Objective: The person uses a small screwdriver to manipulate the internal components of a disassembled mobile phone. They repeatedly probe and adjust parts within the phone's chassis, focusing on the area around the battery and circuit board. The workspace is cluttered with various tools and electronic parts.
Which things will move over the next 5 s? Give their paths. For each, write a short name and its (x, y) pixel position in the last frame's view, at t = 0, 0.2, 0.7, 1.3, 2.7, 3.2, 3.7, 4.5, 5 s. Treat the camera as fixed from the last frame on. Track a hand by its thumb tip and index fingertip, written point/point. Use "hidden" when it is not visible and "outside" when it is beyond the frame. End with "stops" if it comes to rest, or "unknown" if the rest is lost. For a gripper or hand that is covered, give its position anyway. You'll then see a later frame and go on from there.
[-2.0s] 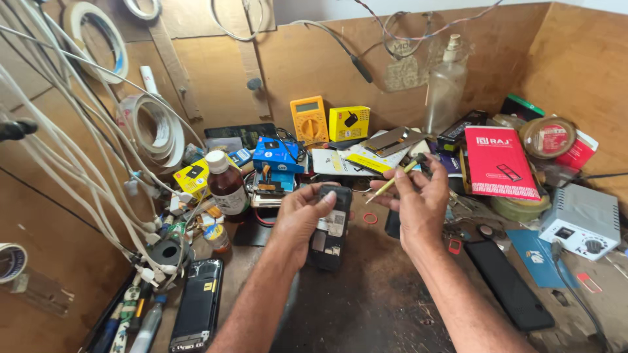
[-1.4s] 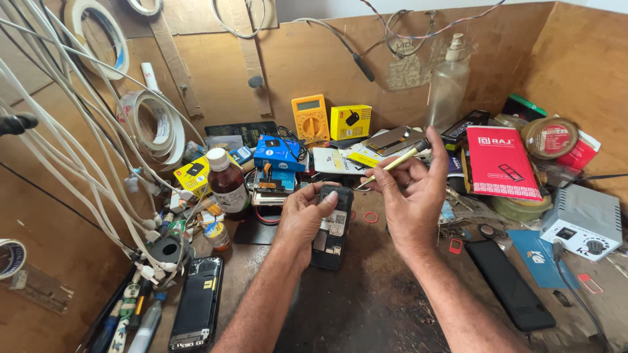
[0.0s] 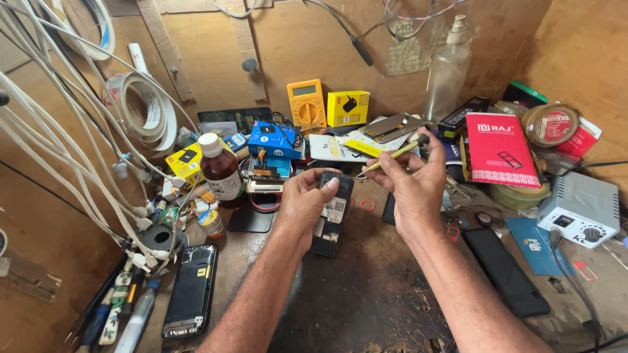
small black phone with open back: (332, 214) (332, 214) (333, 213) (329, 216) (326, 202) (309, 190) (319, 225) (314, 219) (315, 221)
small yellow screwdriver with black cap: (392, 156) (390, 154) (379, 151) (391, 164) (397, 163) (367, 179) (358, 183) (356, 150) (349, 158)
left hand: (339, 181)/(341, 174) (339, 181)/(341, 174) (339, 181)/(339, 176) (337, 183)/(337, 179) (312, 176)/(318, 172) (287, 180)/(287, 175) (311, 190)/(346, 211) (306, 189)/(325, 171) (308, 190)/(327, 174)
right hand: (384, 156)/(417, 130) (377, 155)/(416, 120) (366, 157)/(399, 119) (385, 162)/(409, 144) (393, 158)/(423, 136) (343, 187)/(346, 186) (343, 186)/(338, 193) (349, 153)/(382, 115) (343, 160)/(366, 126)

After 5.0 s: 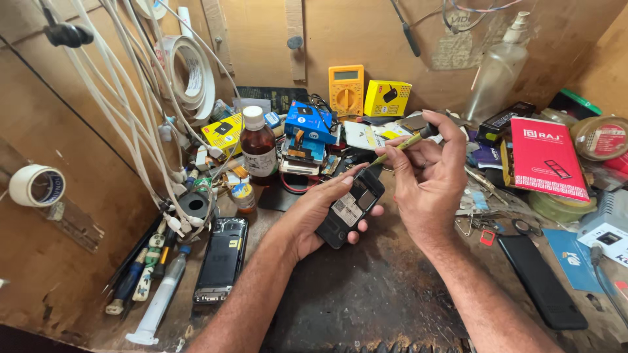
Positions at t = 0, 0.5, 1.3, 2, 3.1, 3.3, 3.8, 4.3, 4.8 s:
small black phone with open back: (350, 208) (350, 210) (351, 209) (349, 221) (349, 222) (349, 222) (349, 223) (351, 226) (354, 223)
small yellow screwdriver with black cap: (400, 147) (388, 153) (414, 148) (403, 156) (378, 156) (381, 157) (379, 156) (384, 158) (390, 157)
left hand: (349, 176)/(367, 163) (350, 177)/(373, 171) (345, 180)/(365, 164) (349, 186)/(357, 175) (350, 185)/(357, 175) (350, 186)/(357, 176) (351, 186)/(357, 177) (356, 190)/(361, 182) (361, 188)/(365, 182)
right hand: (393, 149)/(425, 116) (372, 160)/(404, 122) (408, 147)/(446, 114) (397, 154)/(428, 118) (362, 165)/(388, 123) (366, 164)/(391, 122) (364, 163)/(389, 121) (365, 168)/(391, 125) (377, 162)/(404, 122)

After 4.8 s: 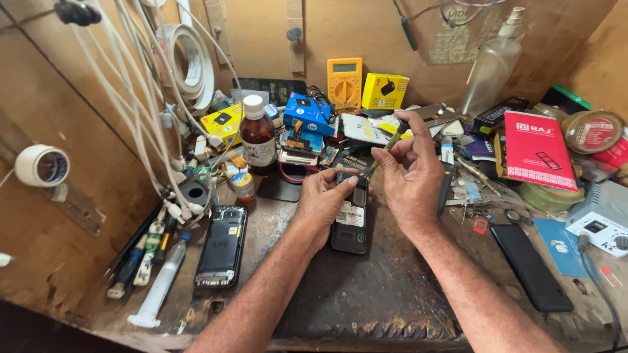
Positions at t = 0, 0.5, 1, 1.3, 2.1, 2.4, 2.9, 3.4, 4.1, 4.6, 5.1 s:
small black phone with open back: (350, 213) (357, 210) (355, 212) (356, 213) (355, 213) (355, 213) (358, 187) (378, 176) (354, 208) stops
small yellow screwdriver with black cap: (387, 148) (394, 144) (397, 145) (396, 147) (397, 143) (408, 146) (428, 150) (434, 150) (410, 146) (408, 148) (400, 151)
left hand: (357, 179)/(362, 173) (361, 176)/(365, 169) (360, 177)/(363, 170) (360, 178)/(364, 171) (361, 179)/(366, 173) (361, 179)/(365, 175) (372, 162)/(364, 169) (365, 178)/(375, 175) (370, 189)/(370, 173) (372, 189)/(371, 173) (368, 188)/(366, 174)
right hand: (373, 152)/(400, 113) (387, 141)/(407, 106) (398, 144)/(418, 108) (397, 139)/(414, 106) (381, 147)/(416, 104) (403, 150)/(440, 105) (427, 151)/(463, 116) (429, 152)/(464, 121) (411, 142)/(442, 113) (406, 145)/(434, 115) (390, 152)/(418, 124)

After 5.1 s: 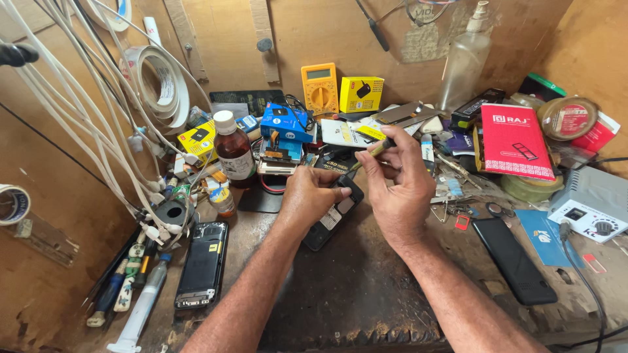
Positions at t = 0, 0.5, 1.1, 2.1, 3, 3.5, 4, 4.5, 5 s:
small black phone with open back: (334, 214) (334, 216) (337, 217) (333, 215) (337, 216) (336, 217) (353, 203) (352, 193) (294, 200)
small yellow screwdriver with black cap: (372, 155) (362, 153) (366, 154) (366, 153) (372, 152) (372, 153) (373, 153) (386, 160) (386, 151)
left hand: (349, 193)/(347, 179) (349, 193)/(344, 183) (352, 194)/(342, 182) (349, 193)/(343, 176) (349, 196)/(345, 179) (349, 196)/(345, 182) (345, 196)/(344, 178) (345, 192)/(344, 177) (344, 179)/(348, 178)
right hand: (362, 156)/(386, 127) (354, 160)/(368, 123) (353, 158)/(376, 118) (365, 147)/(382, 112) (374, 152)/(389, 118) (365, 152)/(390, 115) (366, 149)/(386, 113) (387, 159)/(398, 122) (377, 163)/(395, 120)

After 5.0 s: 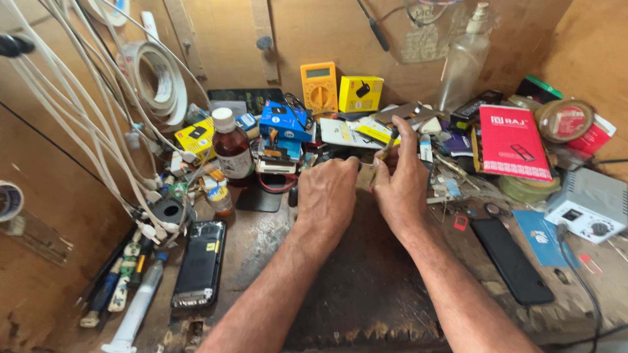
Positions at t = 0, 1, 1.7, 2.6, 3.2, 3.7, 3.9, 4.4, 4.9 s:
small black phone with open back: (293, 197) (290, 202) (294, 205) (294, 207) (328, 178) (325, 183) (327, 186) (356, 161) (358, 158)
small yellow screwdriver with black cap: (387, 149) (387, 148) (381, 148) (380, 152) (379, 154) (384, 155) (390, 152) (394, 148) (401, 148)
left hand: (343, 177)/(348, 176) (336, 179)/(347, 171) (341, 183)/(346, 183) (341, 183)/(345, 184) (330, 144)/(328, 137) (307, 149)/(324, 156) (348, 167)/(341, 167) (360, 175)/(344, 162) (358, 176)/(345, 162)
right hand: (377, 161)/(396, 118) (380, 148)/(416, 113) (374, 151)/(397, 108) (373, 155)/(393, 113) (371, 160)/(395, 118) (375, 159)/(388, 142) (378, 155)/(391, 140) (380, 156)/(393, 140) (386, 152)/(403, 138)

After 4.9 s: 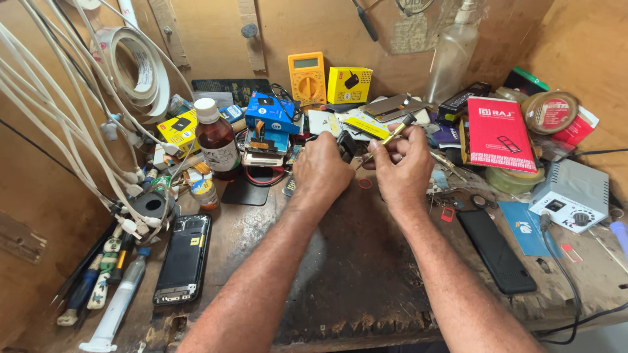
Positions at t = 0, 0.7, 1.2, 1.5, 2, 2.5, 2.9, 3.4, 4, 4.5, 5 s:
small black phone with open back: (345, 149) (314, 173) (313, 172) (309, 167) (307, 159) (308, 161) (308, 160) (308, 161) (309, 162) (311, 148) (310, 152)
small yellow screwdriver with black cap: (389, 138) (371, 140) (363, 143) (361, 144) (345, 144) (328, 152) (327, 153) (322, 154) (328, 153) (324, 137) (326, 140)
left hand: (346, 167)/(332, 153) (278, 147)/(307, 134) (275, 144)/(303, 128) (272, 149)/(301, 137) (280, 148)/(302, 138) (281, 150)/(302, 138) (282, 151)/(303, 140) (286, 149)/(304, 138) (287, 148)/(302, 136) (291, 135)/(306, 118) (289, 139)/(306, 129)
right hand: (374, 143)/(390, 128) (360, 144)/(396, 101) (353, 144)/(385, 104) (352, 145)/(376, 113) (341, 144)/(376, 102) (319, 160)/(344, 115) (318, 159)/(342, 118) (314, 164)/(333, 114) (318, 151)/(334, 113) (312, 133)/(327, 97) (324, 133)/(334, 97)

